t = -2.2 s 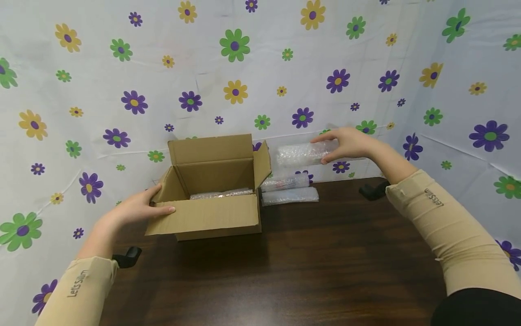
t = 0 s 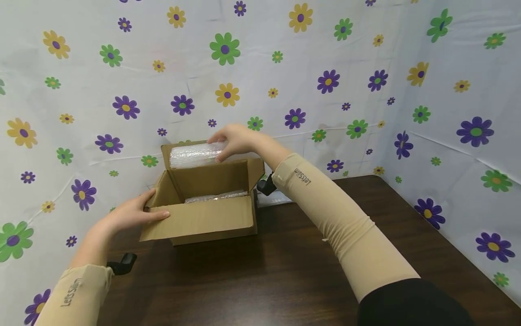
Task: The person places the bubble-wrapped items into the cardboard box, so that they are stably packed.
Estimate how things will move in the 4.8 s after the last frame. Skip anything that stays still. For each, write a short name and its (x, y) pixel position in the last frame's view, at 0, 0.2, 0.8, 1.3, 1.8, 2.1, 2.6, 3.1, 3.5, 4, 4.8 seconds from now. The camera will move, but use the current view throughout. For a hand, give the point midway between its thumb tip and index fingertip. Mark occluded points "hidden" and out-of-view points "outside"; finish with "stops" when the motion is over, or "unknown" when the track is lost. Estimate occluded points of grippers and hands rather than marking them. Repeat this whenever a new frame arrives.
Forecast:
white bubble-wrapped cylinder: (201, 155) (196, 161) (194, 176) (195, 185) (194, 189) (198, 194) (207, 198) stops
right hand: (209, 153) (203, 159) (198, 174) (198, 182) (196, 187) (197, 189) (200, 188) (206, 174) (220, 161) (264, 151) (282, 183)

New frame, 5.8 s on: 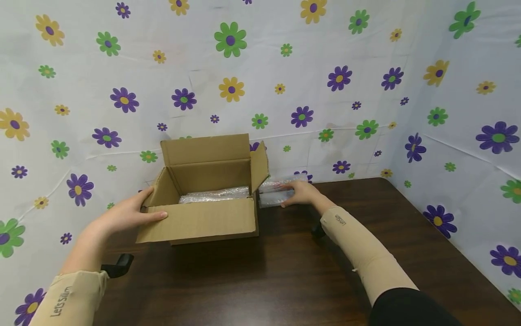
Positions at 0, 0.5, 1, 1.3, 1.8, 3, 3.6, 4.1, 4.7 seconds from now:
flat bubble-wrapped package: (285, 197) (285, 197) (286, 199) (285, 199) (285, 199) (288, 196) (290, 192) (293, 194) (299, 193)
right hand: (281, 198) (282, 200) (283, 203) (283, 203) (282, 203) (287, 198) (291, 194) (294, 196) (301, 195)

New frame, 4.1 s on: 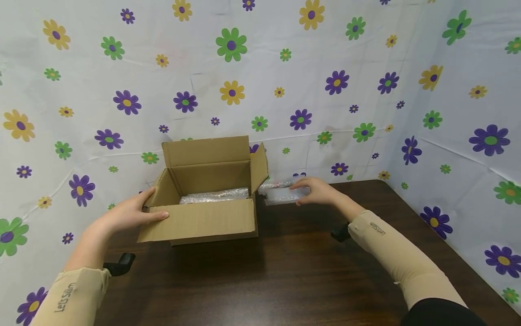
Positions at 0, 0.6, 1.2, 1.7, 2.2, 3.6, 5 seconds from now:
flat bubble-wrapped package: (291, 194) (297, 193) (302, 192) (302, 196) (297, 200) (274, 187) (213, 153)
right hand: (293, 197) (299, 196) (306, 195) (307, 198) (304, 202) (282, 188) (218, 152)

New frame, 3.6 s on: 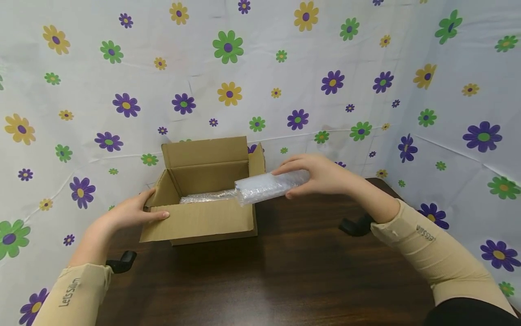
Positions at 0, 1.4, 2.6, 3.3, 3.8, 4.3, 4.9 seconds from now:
flat bubble-wrapped package: (272, 186) (211, 153) (197, 152) (198, 165) (200, 173) stops
right hand: (279, 186) (216, 152) (199, 152) (198, 165) (200, 173) stops

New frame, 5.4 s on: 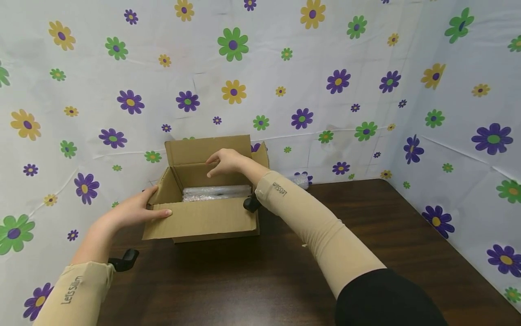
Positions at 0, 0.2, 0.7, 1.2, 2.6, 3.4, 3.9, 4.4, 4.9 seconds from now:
bubble-wrapped bottle with red print: (297, 181) (297, 181) (297, 181) (297, 181) (283, 182) stops
right hand: (205, 170) (206, 165) (230, 142) (272, 143) (284, 184) stops

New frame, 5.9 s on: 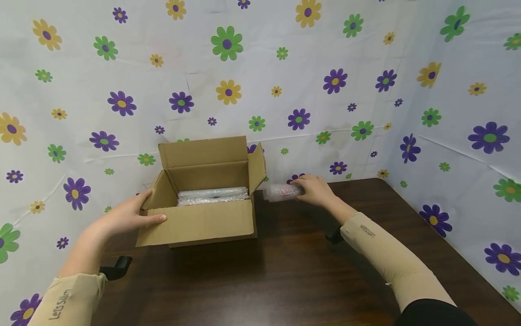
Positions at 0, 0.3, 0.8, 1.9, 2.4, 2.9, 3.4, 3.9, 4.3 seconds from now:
bubble-wrapped bottle with red print: (287, 191) (291, 196) (297, 206) (295, 207) (294, 207) (286, 207) (263, 198) (230, 184) (204, 179)
right hand: (293, 192) (298, 197) (306, 207) (306, 208) (305, 207) (297, 207) (276, 197) (246, 182) (219, 180)

